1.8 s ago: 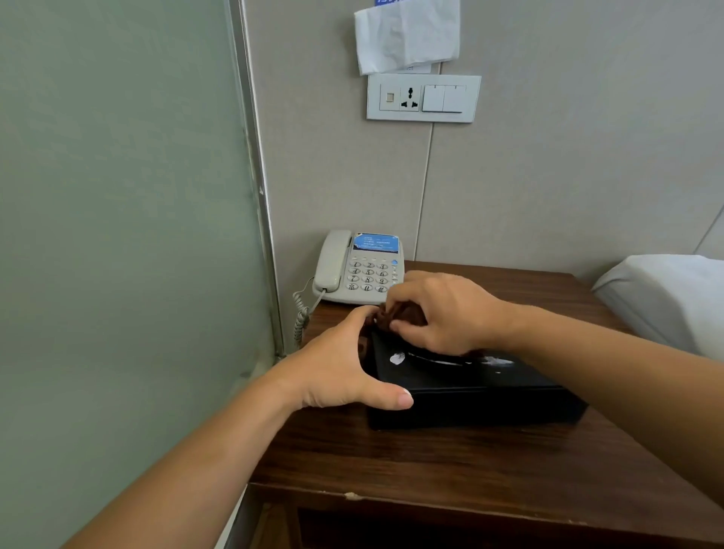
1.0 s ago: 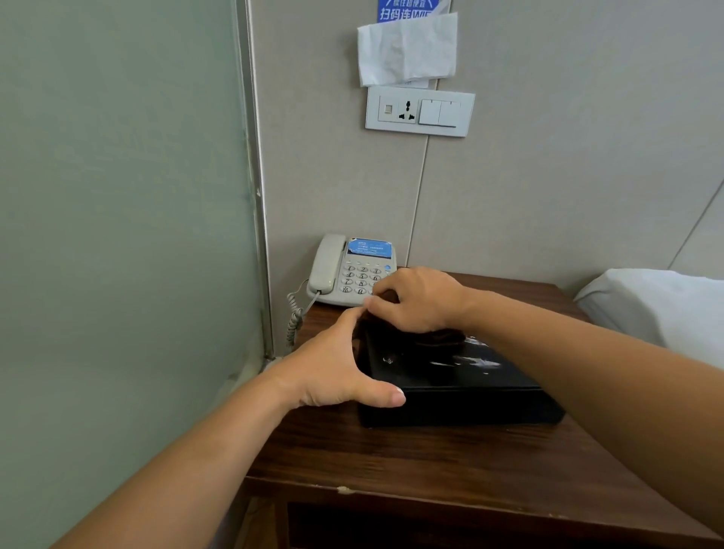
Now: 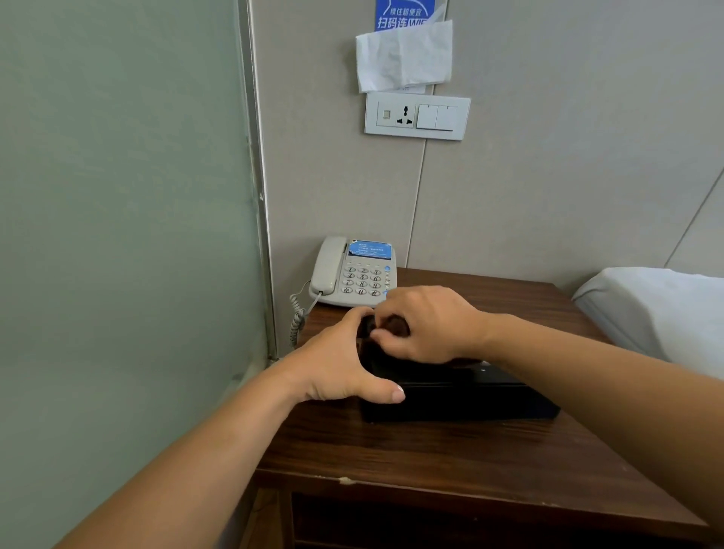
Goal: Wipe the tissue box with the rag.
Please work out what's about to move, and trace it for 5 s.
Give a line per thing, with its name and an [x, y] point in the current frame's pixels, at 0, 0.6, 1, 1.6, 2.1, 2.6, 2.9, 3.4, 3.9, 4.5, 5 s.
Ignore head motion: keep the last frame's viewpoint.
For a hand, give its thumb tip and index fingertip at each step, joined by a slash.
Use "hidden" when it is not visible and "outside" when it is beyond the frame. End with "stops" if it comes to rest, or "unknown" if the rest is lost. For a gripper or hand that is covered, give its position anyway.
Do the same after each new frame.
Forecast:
black tissue box: [455, 376] [459, 369] [467, 372] [466, 369] [465, 369] [464, 369] [465, 396] [463, 394] [464, 391] [467, 368] [474, 370]
brown rag: [396, 327] [455, 328] [476, 341] [478, 313] [463, 315] [470, 312] [456, 357] [452, 350] [464, 348] [535, 354] [538, 346]
left hand: [402, 399]/[383, 313] [402, 408]/[378, 313] [450, 397]/[416, 298] [456, 396]/[421, 320] [449, 396]/[421, 307] [453, 397]/[419, 305] [453, 400]/[420, 301] [451, 401]/[420, 306] [447, 401]/[423, 299] [499, 404]/[460, 317] [506, 406]/[470, 318]
right hand: [371, 335]/[382, 335] [429, 336]/[442, 330] [457, 317]/[434, 308] [469, 322]/[471, 316] [454, 319]/[440, 309] [462, 319]/[471, 317] [447, 370]/[444, 370] [444, 363]/[447, 361] [456, 362]/[466, 362] [524, 365]/[544, 365] [529, 353]/[545, 355]

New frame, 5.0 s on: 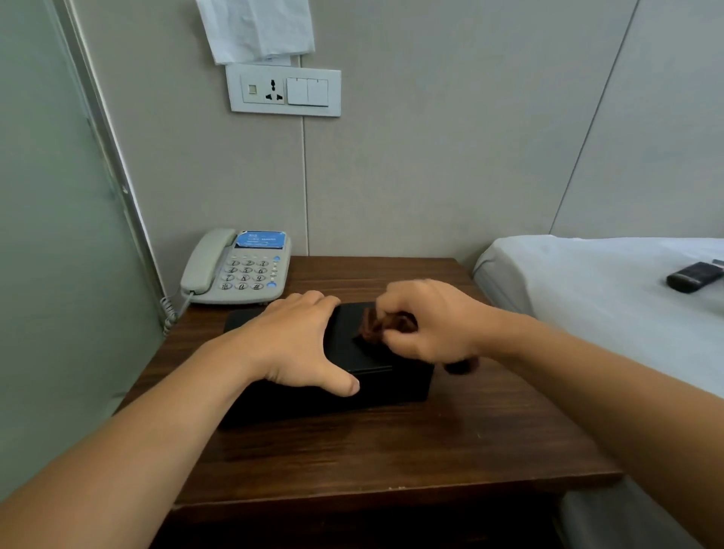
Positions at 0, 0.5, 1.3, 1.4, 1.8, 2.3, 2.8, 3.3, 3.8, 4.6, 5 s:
black tissue box: [337, 358] [335, 355] [333, 356] [335, 355] [333, 353] [329, 355] [329, 338] [325, 312] [333, 319] [358, 328] [371, 312]
brown rag: [391, 325] [402, 306] [405, 313] [410, 336] [362, 344] [458, 355] [455, 364] [432, 378] [444, 404] [459, 412] [464, 392]
left hand: [359, 392]/[342, 303] [361, 390]/[338, 296] [363, 389]/[338, 297] [363, 390]/[338, 296] [364, 392]/[342, 305] [265, 399]/[265, 295] [246, 406]/[241, 287] [260, 361]/[231, 251] [243, 321]/[230, 263] [274, 351]/[266, 298] [308, 337]/[305, 290]
right hand: [385, 334]/[396, 334] [392, 315]/[407, 316] [395, 321]/[413, 324] [401, 345]/[421, 347] [357, 354]/[380, 351] [418, 336]/[402, 295] [416, 340]/[399, 289] [402, 348]/[419, 257] [413, 379]/[423, 278] [416, 375]/[442, 281] [423, 353]/[448, 290]

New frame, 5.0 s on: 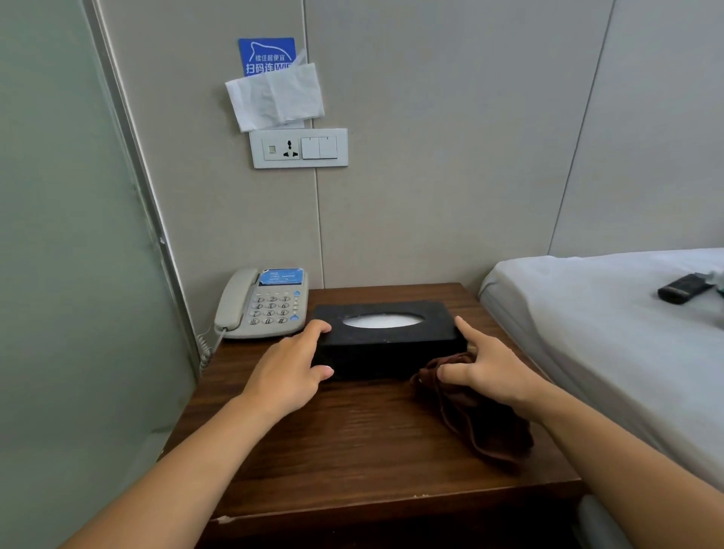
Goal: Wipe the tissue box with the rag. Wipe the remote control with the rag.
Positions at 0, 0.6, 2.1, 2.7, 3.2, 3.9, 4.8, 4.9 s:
black tissue box: [387, 338] [426, 303] [431, 281] stops
brown rag: [477, 408] [479, 363] [701, 366] outside outside outside [590, 374] [525, 390]
black remote control: [686, 288] [686, 288] [686, 288] [686, 288] [694, 283] [651, 272] [428, 295] [380, 321]
small glass bottle of amber liquid: hidden hidden outside outside outside outside [505, 335] [452, 357]
left hand: [333, 364]/[328, 322] [389, 318]/[379, 291] [558, 277]/[562, 263] [708, 306]/[691, 277] [705, 305]/[661, 299] [640, 288]/[622, 285] [410, 327]/[399, 303] [365, 352]/[355, 329]
right hand: [437, 374]/[455, 314] [457, 321]/[496, 295] [619, 295]/[638, 310] outside outside outside [511, 345]/[496, 312] [453, 368]/[443, 334]

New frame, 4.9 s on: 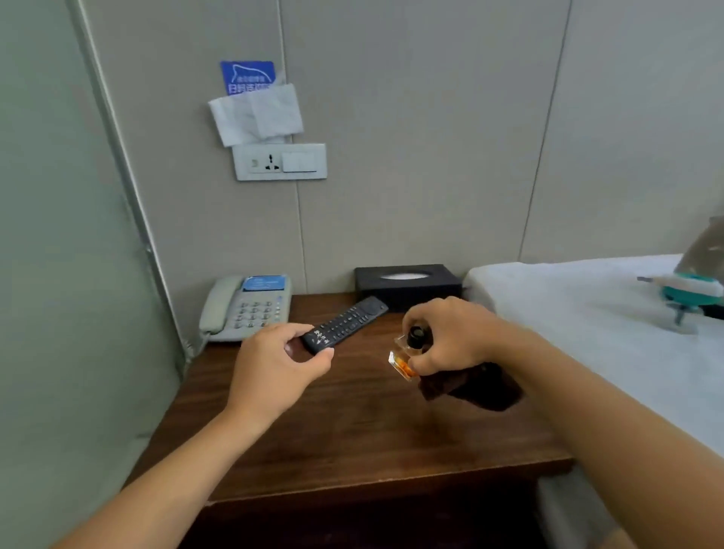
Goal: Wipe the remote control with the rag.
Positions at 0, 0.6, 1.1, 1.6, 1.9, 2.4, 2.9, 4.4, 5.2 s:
brown rag: [473, 384] [426, 395] [337, 396] [294, 383] [295, 383] [312, 383] [299, 397] [295, 402] [320, 403]
black remote control: [344, 324] [276, 376] [271, 412] [271, 414] [271, 415] [272, 412] [271, 415] [275, 425] [280, 414]
small glass bottle of amber liquid: [408, 355] [347, 358] stops
left hand: [330, 352]/[322, 331] [263, 405]/[253, 383] [276, 431]/[256, 388] [277, 428]/[271, 404] [276, 431]/[270, 406] [279, 429]/[271, 406] [281, 426]/[274, 404] [250, 432]/[257, 407] [294, 426]/[295, 399]
right hand: [409, 366]/[404, 335] [378, 371]/[382, 320] [314, 359]/[321, 340] [285, 390]/[284, 379] [291, 387]/[292, 380] [305, 384]/[302, 371] [288, 405]/[279, 371] [291, 410]/[268, 388] [303, 414]/[296, 383]

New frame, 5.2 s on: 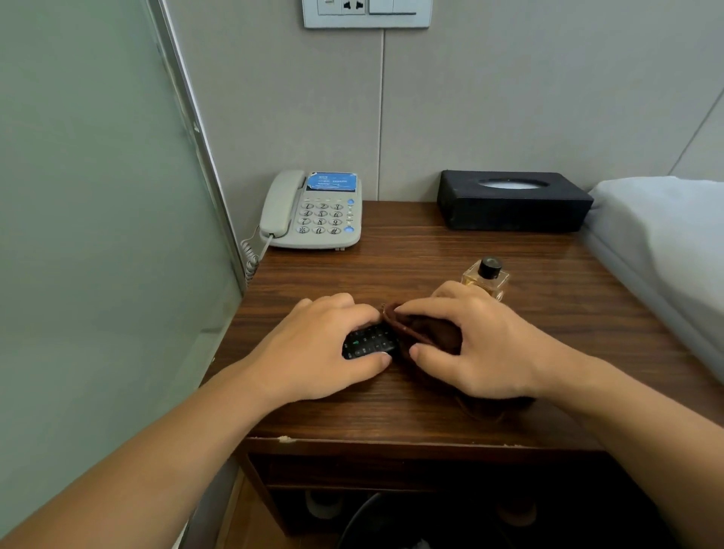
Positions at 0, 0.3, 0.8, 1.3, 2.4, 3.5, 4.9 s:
brown rag: [430, 335] [418, 337] [425, 342] [431, 349] [431, 324] [456, 359] [422, 322]
black remote control: [376, 341] [373, 337] [378, 335] [386, 347] [391, 345] [390, 341] [373, 353]
left hand: [393, 357]/[390, 324] [398, 348]/[395, 319] [397, 351]/[399, 313] [402, 362]/[402, 321] [407, 363]/[395, 298] [402, 363]/[392, 319] [393, 374]/[371, 342]
right hand: [410, 347]/[394, 305] [404, 347]/[398, 325] [415, 344]/[405, 336] [424, 357]/[415, 353] [417, 321]/[410, 317] [441, 362]/[430, 356] [392, 322]/[398, 292]

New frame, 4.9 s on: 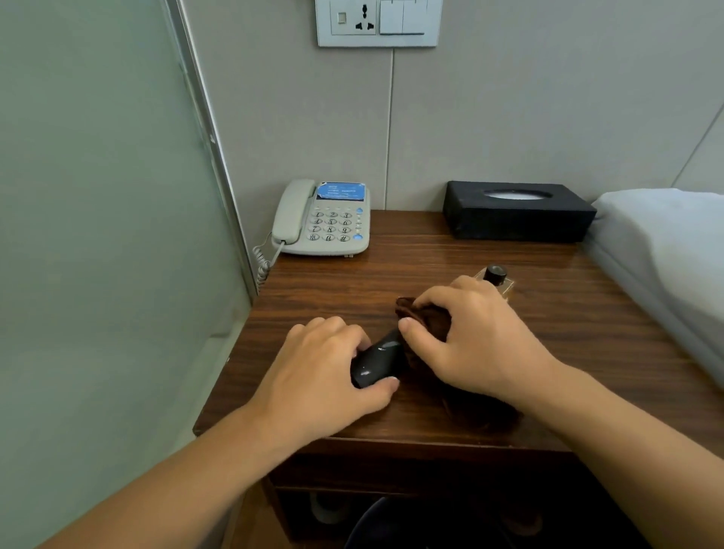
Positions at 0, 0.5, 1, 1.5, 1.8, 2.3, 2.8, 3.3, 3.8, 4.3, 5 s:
brown rag: [430, 326] [439, 348] [493, 373] [481, 353] [412, 338] [418, 335] [434, 335] [446, 329] [440, 358] [478, 318] [430, 324]
black remote control: [382, 355] [396, 366] [407, 360] [398, 348] [384, 354] [392, 354] [400, 353] [403, 349] [396, 349] [405, 344] [395, 360]
left hand: [402, 376]/[380, 345] [356, 382]/[379, 348] [384, 339]/[431, 311] [394, 371]/[385, 341] [408, 370]/[385, 356] [408, 371]/[385, 350] [410, 374]/[390, 347] [410, 372]/[391, 347] [411, 373]/[389, 349] [414, 379]/[388, 347] [398, 415]/[396, 342]
right hand: [401, 326]/[406, 297] [424, 354]/[399, 327] [461, 338]/[452, 318] [444, 304]/[439, 273] [401, 352]/[389, 320] [406, 349]/[406, 327] [421, 350]/[430, 329] [434, 341]/[437, 327] [431, 368]/[423, 347] [463, 323]/[463, 303] [413, 327]/[400, 302]

